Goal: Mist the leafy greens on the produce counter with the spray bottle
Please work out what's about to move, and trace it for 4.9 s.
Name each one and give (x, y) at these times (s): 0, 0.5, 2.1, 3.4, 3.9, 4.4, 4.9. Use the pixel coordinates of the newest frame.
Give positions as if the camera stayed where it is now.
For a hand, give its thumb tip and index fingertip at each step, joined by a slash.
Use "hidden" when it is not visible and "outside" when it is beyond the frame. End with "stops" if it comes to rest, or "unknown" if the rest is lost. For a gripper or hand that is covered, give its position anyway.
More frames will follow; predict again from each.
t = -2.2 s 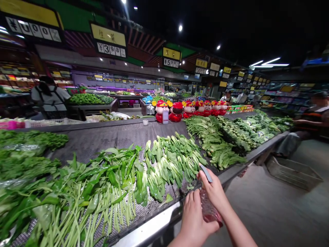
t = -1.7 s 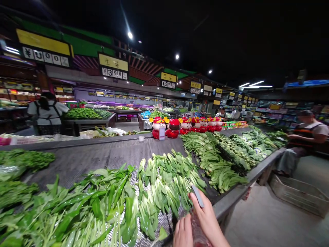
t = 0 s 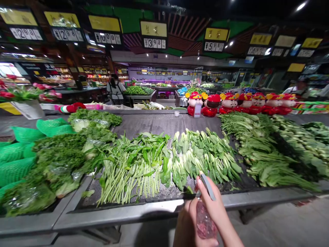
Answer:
clear pink spray bottle with grey trigger: (205, 212) (208, 235) (116, 231) (189, 235) (225, 207) (255, 204) (268, 194)
left hand: (213, 245)/(200, 200) outside/(204, 220) outside/(129, 209) outside/(188, 212) (228, 235)/(219, 194) (261, 233)/(245, 191) (274, 217)/(257, 184)
right hand: (199, 181)/(196, 181) (200, 195)/(197, 196) (109, 193)/(114, 199) (188, 194)/(187, 195) (225, 174)/(219, 178) (252, 171)/(244, 177) (264, 162)/(255, 170)

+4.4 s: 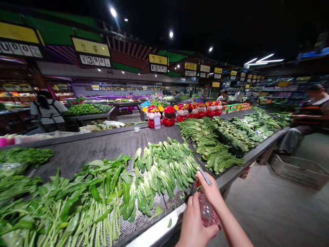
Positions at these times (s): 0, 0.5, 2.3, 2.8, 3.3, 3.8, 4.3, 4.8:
clear pink spray bottle with grey trigger: (206, 203) (213, 188) (241, 205) (250, 219) (226, 196) (210, 202) (214, 222) (212, 233)
left hand: (214, 231)/(199, 194) (220, 207)/(207, 182) (237, 208)/(231, 200) (271, 232)/(240, 209) (240, 216)/(215, 191) (223, 223)/(201, 195) outside/(204, 212) outside/(200, 222)
right hand: (198, 173)/(196, 180) (205, 162)/(202, 170) (227, 178)/(228, 188) (228, 188)/(230, 198) (214, 171)/(210, 177) (198, 175)/(196, 182) (200, 189)/(197, 195) (196, 198)/(191, 199)

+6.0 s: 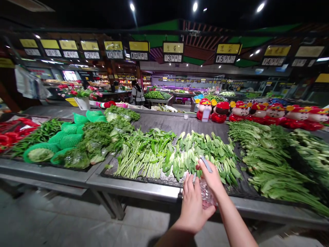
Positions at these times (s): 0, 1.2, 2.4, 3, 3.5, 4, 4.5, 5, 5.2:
clear pink spray bottle with grey trigger: (206, 187) (190, 194) (159, 180) (148, 190) (158, 208) (152, 217) (147, 189) (120, 177) (109, 175)
left hand: (213, 209)/(199, 179) (200, 216)/(184, 186) (164, 200)/(156, 174) (151, 210)/(146, 182) (162, 234)/(154, 199) (162, 234)/(152, 205) (153, 209)/(145, 181) (120, 193)/(122, 169) (107, 191)/(113, 169)
right hand: (200, 160)/(198, 167) (182, 167)/(180, 172) (156, 156)/(156, 162) (146, 165)/(146, 171) unknown

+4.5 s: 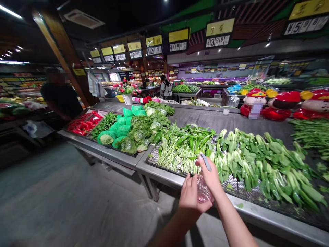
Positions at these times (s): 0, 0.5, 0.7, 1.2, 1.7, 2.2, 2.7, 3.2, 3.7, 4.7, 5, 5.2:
clear pink spray bottle with grey trigger: (203, 185) (173, 166) (162, 162) (156, 159) (149, 158) (142, 158) (146, 179) (148, 190) (155, 176) (174, 175) (181, 179) (182, 183)
left hand: (210, 206)/(197, 176) (174, 182)/(172, 159) (163, 177)/(164, 158) (155, 172)/(158, 153) (149, 170)/(152, 151) (142, 169)/(144, 152) (146, 195)/(148, 173) (147, 206)/(151, 182) (155, 194)/(159, 170) (171, 192)/(179, 166) (176, 198)/(184, 172) (178, 201)/(185, 175)
right hand: (200, 158)/(197, 163) (172, 146)/(174, 147) (161, 147)/(165, 145) (157, 141)/(159, 146) (151, 140)/(153, 143) (142, 140)/(144, 145) (146, 159)/(147, 165) (151, 166)/(151, 174) (157, 154)/(157, 160) (179, 153)/(180, 154) (185, 157)/(186, 159) (186, 160)/(187, 162)

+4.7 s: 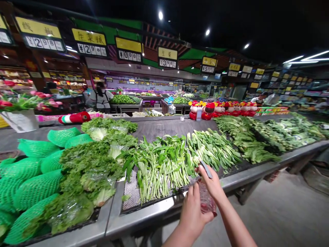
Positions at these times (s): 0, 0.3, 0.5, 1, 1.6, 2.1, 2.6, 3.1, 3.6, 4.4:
clear pink spray bottle with grey trigger: (205, 194) (210, 195) (211, 198) (210, 204) (218, 187) (228, 186) (236, 188) (242, 189) (239, 168) (242, 164)
left hand: (214, 217)/(198, 183) (219, 219)/(202, 186) (219, 221)/(203, 189) (220, 228)/(202, 196) (227, 208)/(209, 180) (238, 208)/(220, 180) (248, 209)/(228, 181) (254, 208)/(233, 182) (248, 183)/(229, 164) (252, 178)/(232, 159)
right hand: (200, 167)/(196, 169) (204, 169)/(200, 172) (204, 171)/(201, 174) (201, 176)/(199, 184) (211, 163)/(208, 167) (221, 164)/(216, 165) (227, 165)/(222, 164) (232, 166)/(227, 169) (233, 149)/(229, 154) (235, 146)/(233, 152)

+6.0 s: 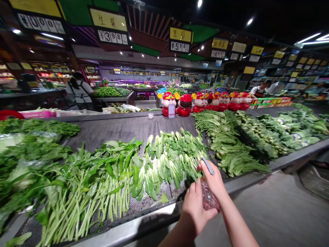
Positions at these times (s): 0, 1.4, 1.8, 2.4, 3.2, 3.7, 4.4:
clear pink spray bottle with grey trigger: (208, 190) (252, 188) (257, 204) (263, 222) (252, 210) (258, 197) (257, 205)
left hand: (217, 214)/(200, 180) (271, 215)/(243, 178) (278, 237)/(246, 194) outside/(251, 208) (268, 240)/(237, 197) (273, 224)/(246, 186) (274, 236)/(243, 194)
right hand: (202, 163)/(199, 168) (243, 161)/(238, 167) (247, 174)/(242, 181) (251, 188)/(243, 189) (243, 180)/(233, 177) (249, 168)/(240, 170) (246, 176)/(240, 181)

